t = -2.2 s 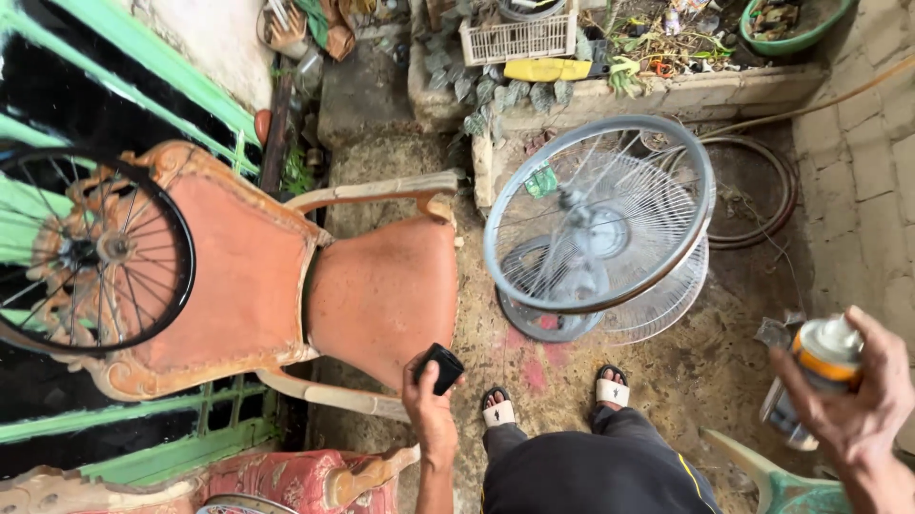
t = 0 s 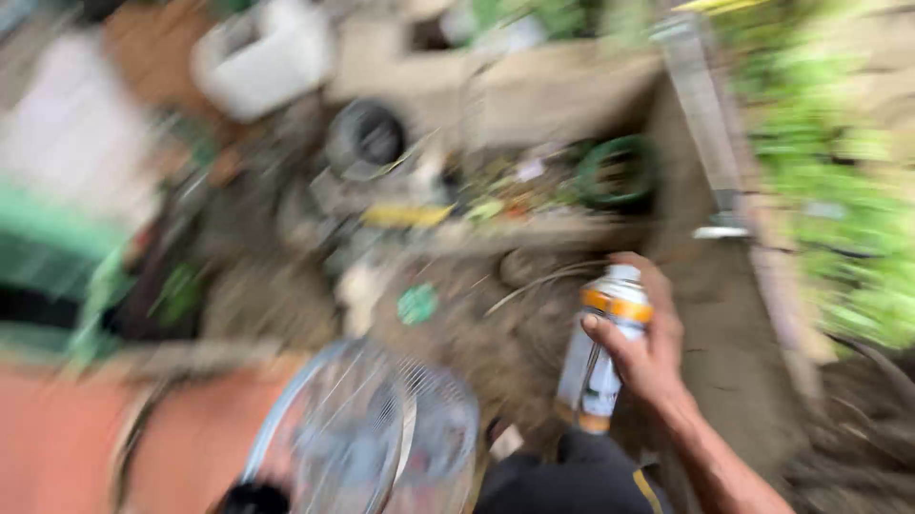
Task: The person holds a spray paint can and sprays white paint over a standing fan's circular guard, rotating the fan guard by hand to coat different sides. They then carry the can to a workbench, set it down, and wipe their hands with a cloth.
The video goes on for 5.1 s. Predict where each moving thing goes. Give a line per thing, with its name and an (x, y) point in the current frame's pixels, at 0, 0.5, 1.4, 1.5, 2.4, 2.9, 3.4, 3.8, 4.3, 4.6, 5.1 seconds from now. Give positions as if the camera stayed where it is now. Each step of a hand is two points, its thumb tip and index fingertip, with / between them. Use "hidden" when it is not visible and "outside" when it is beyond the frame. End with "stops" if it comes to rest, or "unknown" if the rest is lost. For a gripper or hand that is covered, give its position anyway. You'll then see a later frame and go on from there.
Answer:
spray paint can with orange band: (603, 350) (506, 305) (451, 281) (439, 279) (435, 289) (421, 321) (358, 353) (339, 379) (348, 336) (322, 362) (323, 341)
black spray can cap: (254, 500) outside outside outside outside outside outside outside outside outside outside
left hand: outside/(228, 479) outside outside outside outside outside outside outside outside outside outside
right hand: (587, 318)/(621, 261) (485, 279)/(480, 243) (432, 282)/(409, 247) (429, 294)/(399, 251) (426, 309)/(390, 270) (405, 338)/(365, 301) (378, 361)/(339, 375) (366, 382)/(326, 403) (370, 336)/(334, 355) (349, 363)/(310, 386) (348, 342)/(309, 363)

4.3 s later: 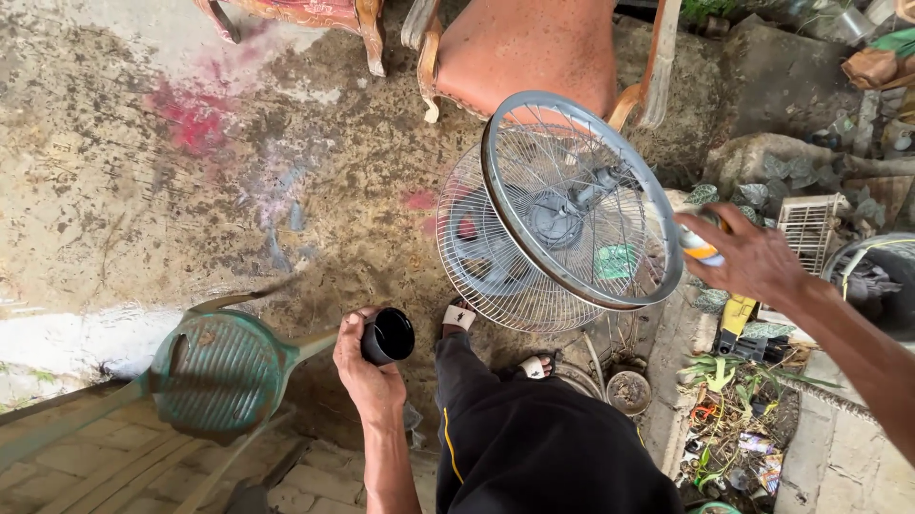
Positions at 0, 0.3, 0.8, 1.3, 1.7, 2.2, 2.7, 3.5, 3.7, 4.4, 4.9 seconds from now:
spray paint can with orange band: (701, 240) (679, 205) (693, 205) (745, 213) (730, 348) (674, 408) (654, 419) (524, 388) (514, 368) (408, 318) (302, 271)
black spray can cap: (387, 336) (389, 340) (376, 340) (370, 316) (373, 266) (395, 300) (345, 266) (206, 140) (220, 100) outside outside
left hand: (350, 322)/(371, 315) (353, 324)/(368, 320) (342, 328)/(359, 322) (336, 298)/(356, 296) (341, 242)/(362, 243) (367, 275)/(378, 278) (317, 242)/(339, 246) (182, 95)/(212, 113) (203, 53)/(228, 76) outside outside
right hand: (689, 262)/(683, 219) (663, 232)/(656, 188) (680, 232)/(670, 184) (714, 220)/(742, 171) (713, 323)/(762, 300) (659, 381)/(705, 358) (649, 389)/(700, 386) (539, 360)/(584, 379) (530, 344)/(573, 368) (437, 307)/(457, 344) (333, 263)/(355, 305)

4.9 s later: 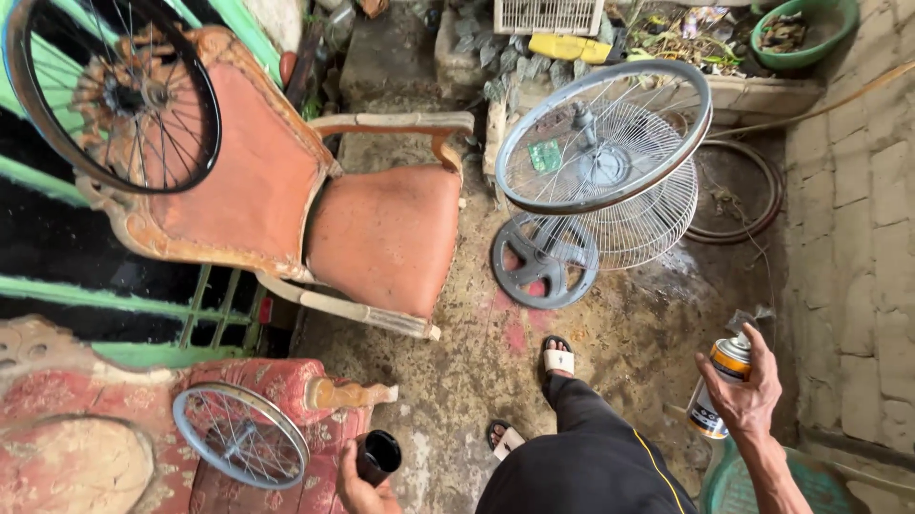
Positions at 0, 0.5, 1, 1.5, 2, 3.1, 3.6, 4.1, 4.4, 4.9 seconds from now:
spray paint can with orange band: (721, 385) (765, 274) (688, 77) (696, 58) (679, 62) (662, 215) (725, 270) (715, 265) (721, 277) (690, 239)
black spray can cap: (377, 457) (398, 399) (448, 348) (435, 356) (440, 342) (403, 345) (438, 307) (451, 296) (470, 285) (507, 285)
left hand: (346, 444)/(357, 440) (370, 380)/(385, 379) (421, 328)/(436, 331) (408, 337)/(423, 341) (412, 325)/(428, 329) (380, 326)/(395, 328) (421, 283)/(435, 291) (434, 269)/(449, 278) (452, 257)/(467, 268) (492, 256)/(506, 265)
right hand: (701, 358)/(747, 324) (733, 258)/(779, 210) (681, 113)/(646, 68) (692, 78)/(654, 64) (679, 96)/(642, 53) (643, 245)/(649, 175) (716, 234)/(759, 193) (696, 250)/(750, 208) (702, 255)/(754, 211) (669, 237)/(710, 179)

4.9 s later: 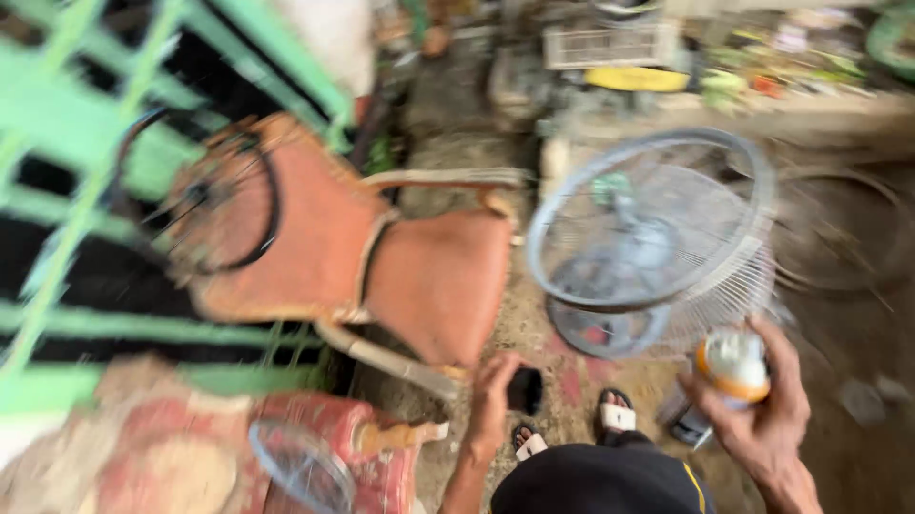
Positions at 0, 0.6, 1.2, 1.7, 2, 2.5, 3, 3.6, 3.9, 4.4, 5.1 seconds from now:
spray paint can with orange band: (719, 385) (581, 385) (510, 415) (500, 448) (506, 483) outside outside outside outside outside outside
black spray can cap: (523, 390) (538, 467) (527, 482) (436, 478) (440, 475) (484, 498) outside outside outside outside outside
left hand: (509, 358)/(525, 367) (544, 428)/(557, 399) (518, 437)/(542, 422) (413, 453)/(430, 451) (423, 450)/(441, 450) (467, 458)/(493, 474) outside outside outside outside outside
right hand: (694, 378)/(748, 316) (567, 391)/(581, 314) (498, 435)/(491, 356) (487, 430)/(474, 386) (487, 477)/(488, 417) (588, 502)/(609, 454) outside outside outside outside outside

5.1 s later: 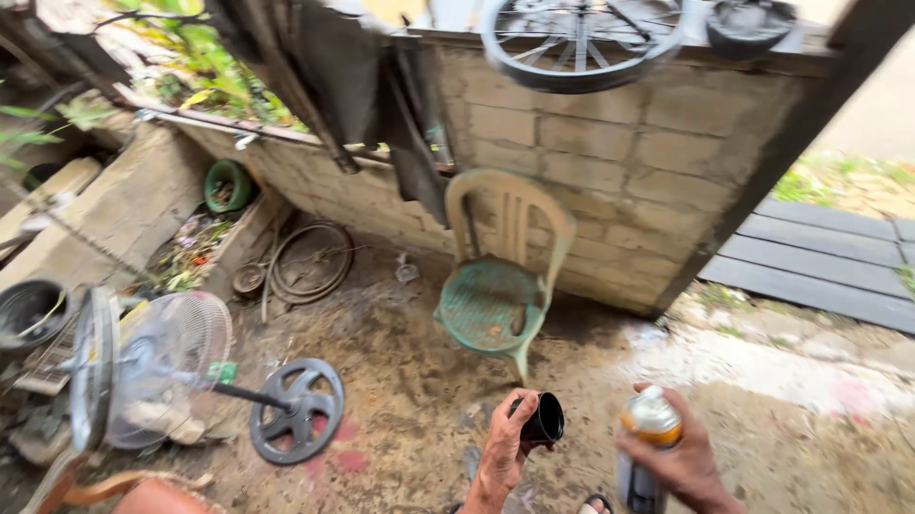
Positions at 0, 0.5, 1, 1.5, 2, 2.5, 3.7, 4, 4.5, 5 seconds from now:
spray paint can with orange band: (646, 445) (655, 421) (597, 381) (610, 373) (665, 381) (664, 345) (763, 437) outside outside outside
black spray can cap: (539, 418) (586, 375) (562, 336) (599, 342) (649, 358) (666, 315) (794, 411) outside outside outside
small screwdriver with tan handle: hidden (476, 16) (476, 16) (476, 16) (476, 16) (476, 16) (550, 295) (738, 374) outside outside
left hand: (531, 391)/(540, 401) (588, 352)/(590, 360) (581, 323)/(571, 323) (619, 352)/(610, 325) (650, 332)/(637, 303) (455, 28)/(446, 42) (555, 293)/(552, 300) (726, 379)/(729, 383) outside outside
right hand: (626, 436)/(639, 388) (629, 436)/(648, 380) (562, 376)/(595, 329) (579, 370)/(610, 320) (639, 380)/(658, 348) (645, 330)/(672, 311) (752, 407)/(800, 412) outside outside outside

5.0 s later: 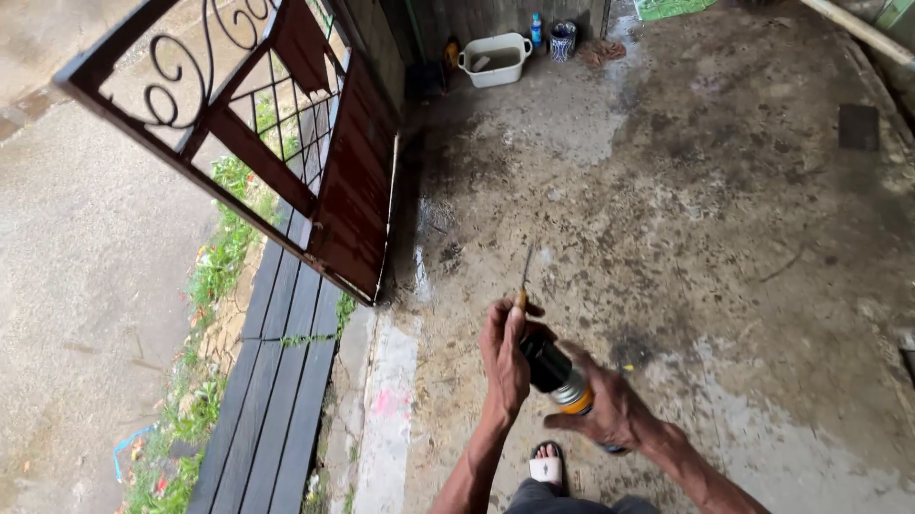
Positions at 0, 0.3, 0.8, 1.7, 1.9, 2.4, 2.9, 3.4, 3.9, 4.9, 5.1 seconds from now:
spray paint can with orange band: (578, 400) (664, 258) (746, 75) outside outside outside outside outside outside outside outside
black spray can cap: (545, 363) (576, 246) (657, 115) outside outside outside outside outside outside outside outside
small screwdriver with tan handle: (525, 283) (556, 172) (634, 55) outside outside outside outside outside outside outside outside
left hand: (513, 313)/(527, 306) (550, 193)/(557, 193) (630, 74)/(634, 75) outside outside outside outside outside outside outside outside
right hand: (551, 421)/(563, 345) (634, 263)/(659, 224) (736, 58)/(736, 36) outside outside outside outside outside outside outside outside

